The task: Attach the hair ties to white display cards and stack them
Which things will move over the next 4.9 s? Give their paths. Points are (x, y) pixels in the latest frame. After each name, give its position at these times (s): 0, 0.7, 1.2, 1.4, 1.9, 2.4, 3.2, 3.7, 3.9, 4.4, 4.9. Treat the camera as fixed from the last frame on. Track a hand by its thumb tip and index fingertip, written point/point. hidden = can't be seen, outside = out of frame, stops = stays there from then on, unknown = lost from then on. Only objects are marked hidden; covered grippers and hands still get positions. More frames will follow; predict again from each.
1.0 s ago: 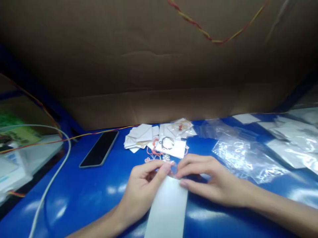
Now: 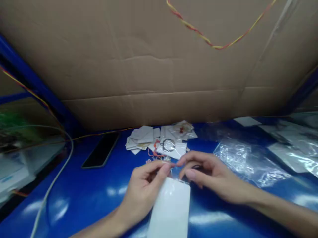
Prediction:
clear bag with white display card: (170, 209) (172, 210) (169, 201) (170, 197) (170, 187) (172, 185) (175, 189) (174, 191) (174, 191) (176, 192) (177, 193)
dark hair tie with white charm: (189, 176) (186, 176) (188, 166) (188, 156) (194, 146) (193, 153) (193, 158) (191, 164) (188, 168) (185, 159) hidden
left hand: (171, 166)/(175, 175) (175, 172)/(181, 168) (184, 190)/(179, 165) (180, 182)/(176, 163) (175, 184)/(170, 157) (175, 169)/(169, 154) (182, 182)/(177, 157) (182, 184)/(178, 158) (182, 183)/(178, 157) (181, 185)/(180, 159) (182, 185)/(181, 160)
right hand: (184, 174)/(175, 168) (185, 178)/(182, 177) (187, 157)/(186, 158) (191, 147)/(190, 149) (200, 139)/(197, 143) (195, 146)/(192, 147) (186, 159)/(183, 161) (185, 165)/(180, 168) (183, 176)/(180, 181) (187, 156)/(187, 157) (185, 161)/(185, 170)

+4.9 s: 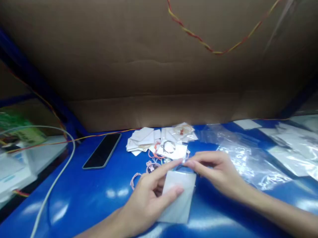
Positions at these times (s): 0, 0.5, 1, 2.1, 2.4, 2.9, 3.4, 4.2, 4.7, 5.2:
clear bag with white display card: (177, 194) (178, 197) (176, 193) (178, 188) (181, 193) (181, 191) (183, 187) (180, 191) (176, 176) (188, 132)
left hand: (183, 187)/(181, 161) (184, 189)/(183, 164) (179, 183)/(180, 163) (172, 170)/(172, 163) (171, 167)/(172, 164) (168, 175)/(176, 180) (166, 174)/(171, 178) (178, 171)/(178, 178) (164, 158)/(166, 175) (167, 165)/(169, 164)
right hand: (186, 163)/(185, 172) (183, 193)/(181, 196) (184, 179)/(177, 176) (183, 173)/(185, 173) (184, 170)/(179, 163) (190, 165)/(177, 166) (182, 171)/(179, 173) (183, 172)/(179, 179) (182, 172)/(175, 158) (200, 139)/(195, 134)

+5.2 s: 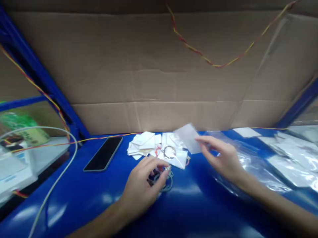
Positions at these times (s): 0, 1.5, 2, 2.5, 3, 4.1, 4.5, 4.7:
clear bag with white display card: (189, 138) (180, 148) stops
small clear plastic bag: hidden (203, 137) (198, 175) (166, 187) (163, 174) (168, 177) (168, 180) (168, 182)
left hand: (167, 170)/(170, 169) (171, 184)/(173, 181) (173, 181)/(174, 179) (166, 165)/(169, 176) (154, 153)/(156, 164) (159, 156)/(161, 165) (162, 159)/(163, 167) (162, 159)/(162, 168)
right hand: (201, 146)/(195, 140) (208, 139)/(204, 140) (198, 149)/(196, 157) (180, 182)/(172, 177) (179, 199)/(173, 196) (184, 164)/(180, 156) (184, 165)/(179, 161) (184, 163)/(185, 179)

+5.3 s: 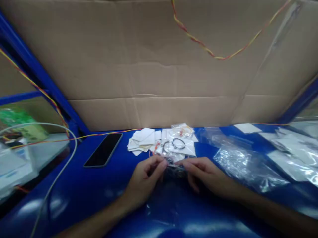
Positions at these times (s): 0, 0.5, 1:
gray hair tie with pale charm: (183, 168) (186, 183) (191, 181)
left hand: (168, 161)/(167, 172) (175, 175)/(177, 184) (174, 171)/(174, 180)
right hand: (182, 163)/(184, 183) (179, 183)/(173, 177) (178, 192)/(174, 184)

